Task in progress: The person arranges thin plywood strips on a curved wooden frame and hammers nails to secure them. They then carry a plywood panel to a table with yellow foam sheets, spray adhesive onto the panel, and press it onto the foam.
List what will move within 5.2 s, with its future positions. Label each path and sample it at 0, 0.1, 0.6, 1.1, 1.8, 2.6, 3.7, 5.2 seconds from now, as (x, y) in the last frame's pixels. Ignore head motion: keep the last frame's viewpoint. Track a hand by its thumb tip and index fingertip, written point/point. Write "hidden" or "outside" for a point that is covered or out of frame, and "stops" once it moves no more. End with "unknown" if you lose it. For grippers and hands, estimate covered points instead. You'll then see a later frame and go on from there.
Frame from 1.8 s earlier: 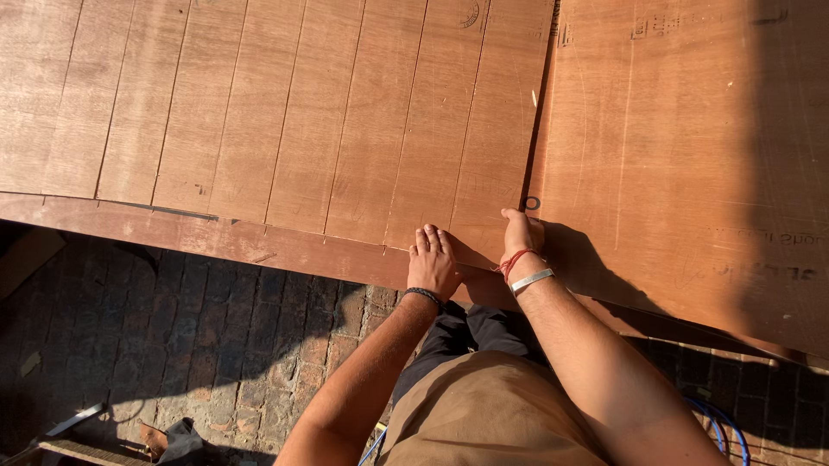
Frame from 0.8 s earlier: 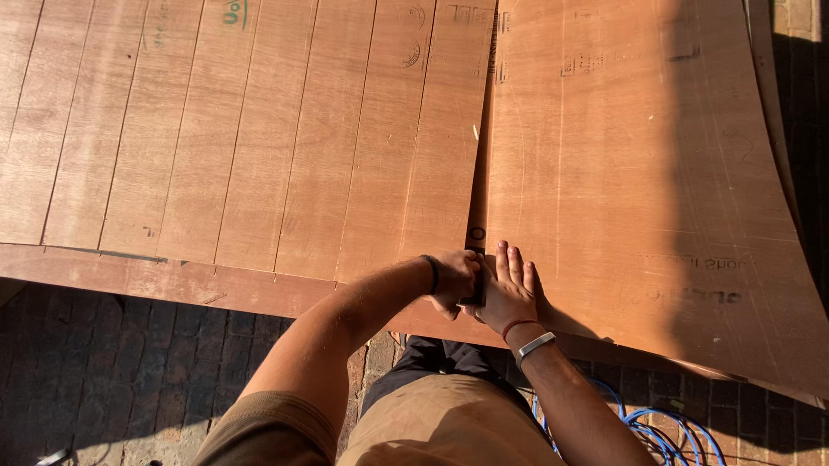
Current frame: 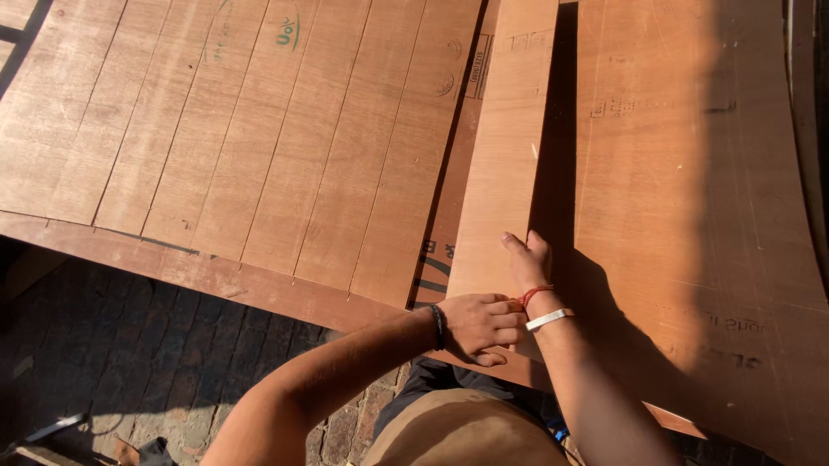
thin plywood strip: (508, 142) (537, 146) (506, 158) (501, 180) stops
thin plywood strip: (412, 136) (412, 136) (410, 143) (396, 136) (431, 155) (413, 167) stops
thin plywood strip: (356, 127) (356, 127) (356, 127) (356, 127) (357, 135) (325, 131) (347, 144) (341, 156)
thin plywood strip: (301, 119) (301, 119) (301, 119) (301, 119) (301, 119) (301, 119) (299, 130) (312, 136)
left hand: (499, 357)/(511, 334) (459, 318)/(471, 296) (398, 309)/(410, 285) (361, 289)/(381, 281) (333, 291)/(370, 260) (305, 284)/(334, 266) (266, 275)/(298, 262) (217, 264)/(248, 243)
right hand: (502, 231)/(513, 244) (516, 238)/(532, 240) (504, 243)/(532, 220) (413, 270)/(434, 256) (376, 259)/(386, 226) (364, 267)/(376, 230) (313, 236)/(313, 233) (250, 233)/(258, 207)

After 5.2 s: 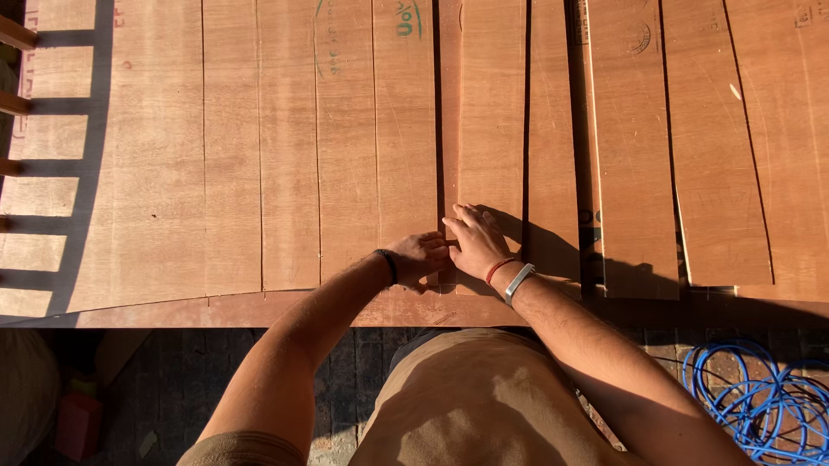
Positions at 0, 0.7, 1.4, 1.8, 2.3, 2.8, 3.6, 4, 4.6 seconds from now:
thin plywood strip with green logo: (407, 129) (389, 96) (393, 136) stops
thin plywood strip with faint green stamp: (347, 133) (347, 133) (361, 130) (357, 120) (348, 126) (391, 159) (382, 164) stops
thin plywood strip: (289, 136) (289, 136) (289, 136) (289, 136) (289, 136) (303, 164) (272, 167) (336, 182) (334, 168)
thin plywood strip: (232, 140) (232, 140) (232, 140) (232, 140) (232, 140) (232, 140) (232, 140) (232, 140) (239, 165)
left hand: (421, 295)/(445, 265) (432, 292)/(449, 272) (368, 300)/(395, 274) (373, 302)/(401, 278) (362, 270)/(380, 247) (321, 290)/(330, 278) (297, 312)/(301, 304) (269, 302)/(281, 276) (265, 297)/(278, 281)
right hand: (454, 253)/(450, 224) (436, 201)/(431, 205) (440, 228)/(449, 205) (395, 235)/(406, 219) (373, 206)/(380, 203) (360, 237)/(359, 216) (297, 241)/(315, 242) (353, 236)/(361, 221) (284, 235)/(302, 230)

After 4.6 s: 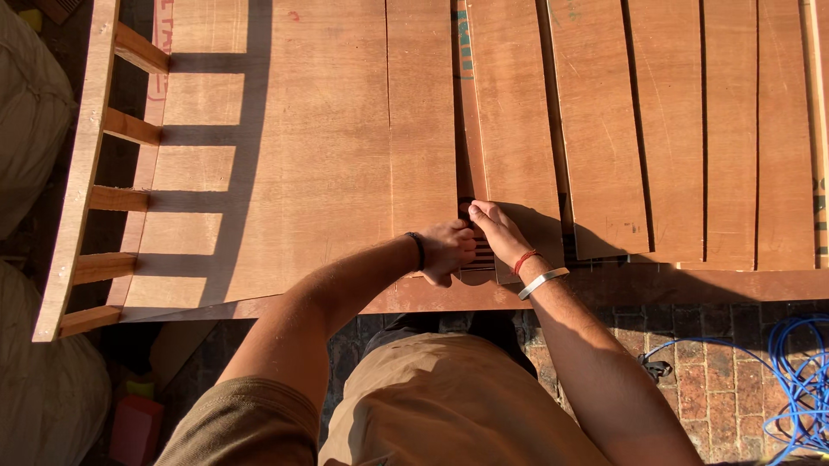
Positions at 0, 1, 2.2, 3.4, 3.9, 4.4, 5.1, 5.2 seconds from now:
wide printed plywood panel: (272, 149) (272, 149) (276, 112) hidden hidden hidden hidden hidden
thin plywood strip: (422, 129) (459, 134) (447, 106) hidden hidden hidden hidden hidden
left hand: (443, 277)/(456, 259) (400, 282)/(421, 257) (385, 283)/(384, 268) outside/(772, 465) outside outside outside outside
right hand: (476, 208)/(475, 203) (466, 196)/(472, 202) (436, 230)/(443, 216) outside outside outside outside outside

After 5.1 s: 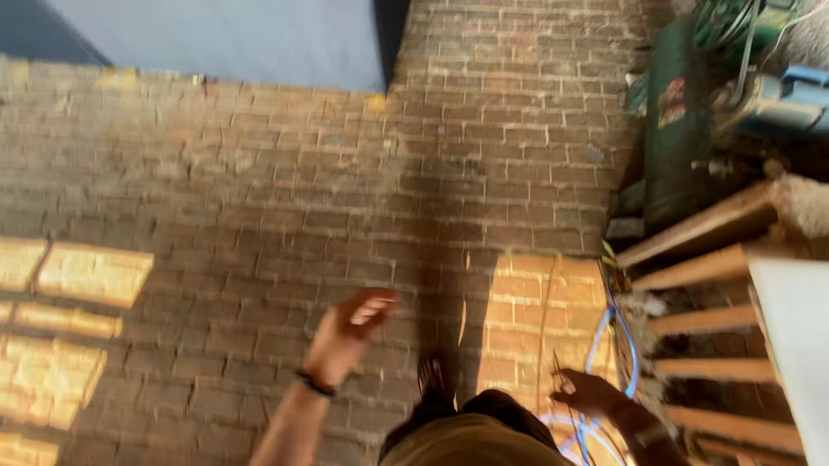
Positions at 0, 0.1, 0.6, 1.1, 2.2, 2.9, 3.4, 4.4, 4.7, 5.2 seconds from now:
left hand: (389, 313)/(396, 296) (454, 245)/(457, 224) (398, 120)/(403, 118) outside outside outside outside outside outside outside
right hand: (550, 397)/(554, 374) (564, 357)/(567, 345) (588, 87)/(584, 108) outside outside outside outside outside outside outside

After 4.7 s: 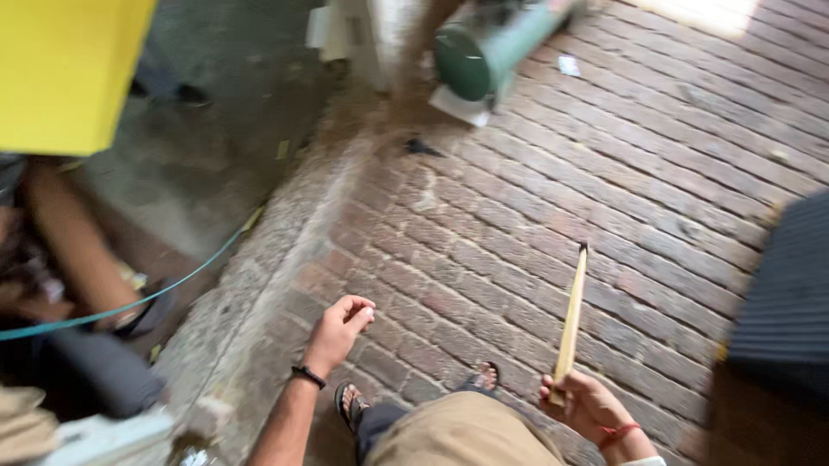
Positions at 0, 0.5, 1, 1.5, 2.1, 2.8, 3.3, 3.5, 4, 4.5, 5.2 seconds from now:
hammer with wooden handle: (571, 321) (823, 236) outside outside outside outside outside outside outside outside outside
left hand: (368, 312)/(372, 312) (563, 180)/(562, 179) outside outside outside outside outside outside outside outside outside
right hand: (557, 379)/(548, 376) (759, 257)/(762, 270) outside/(827, 177) outside outside outside outside outside outside outside outside

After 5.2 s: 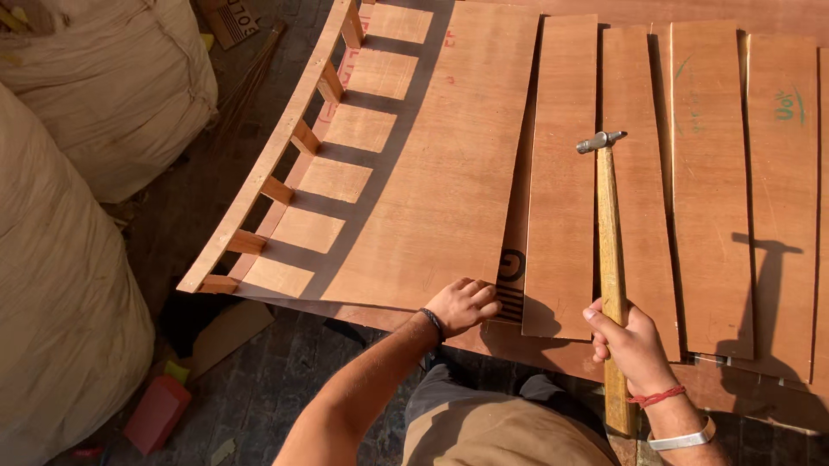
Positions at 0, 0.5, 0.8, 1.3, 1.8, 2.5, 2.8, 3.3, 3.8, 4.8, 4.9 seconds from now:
hammer with wooden handle: (611, 278) (608, 248) (508, 230) (404, 194) (413, 218) (465, 268) (597, 337) (655, 355) (581, 258) (577, 289) (611, 303)
wide printed plywood panel: (408, 162) (334, 107) (333, 164) (331, 169) (329, 171) (333, 165) (340, 171) stops
thin plywood strip: (563, 175) (563, 175) (563, 175) (563, 175) (563, 175) (563, 175) (563, 175) (569, 163) (532, 188) (531, 176) (530, 185)
left hand: (487, 312)/(498, 301) (207, 147)/(174, 145) (151, 239)/(137, 240) (280, 216)/(236, 172) (299, 231)/(254, 187) (303, 235)/(284, 203) (515, 337)/(509, 295) (544, 307)/(527, 263) (515, 312)/(508, 272) (515, 322)/(509, 283) (554, 334)/(545, 293)
right hand: (588, 312)/(590, 314) (580, 281)/(583, 288) (497, 253)/(500, 255) (406, 217)/(409, 228) (412, 231)/(413, 249) (465, 283)/(457, 298) (597, 349)/(574, 357) (632, 387)/(637, 370) (581, 264)/(583, 273) (577, 286)/(578, 302) (611, 308)/(603, 321)

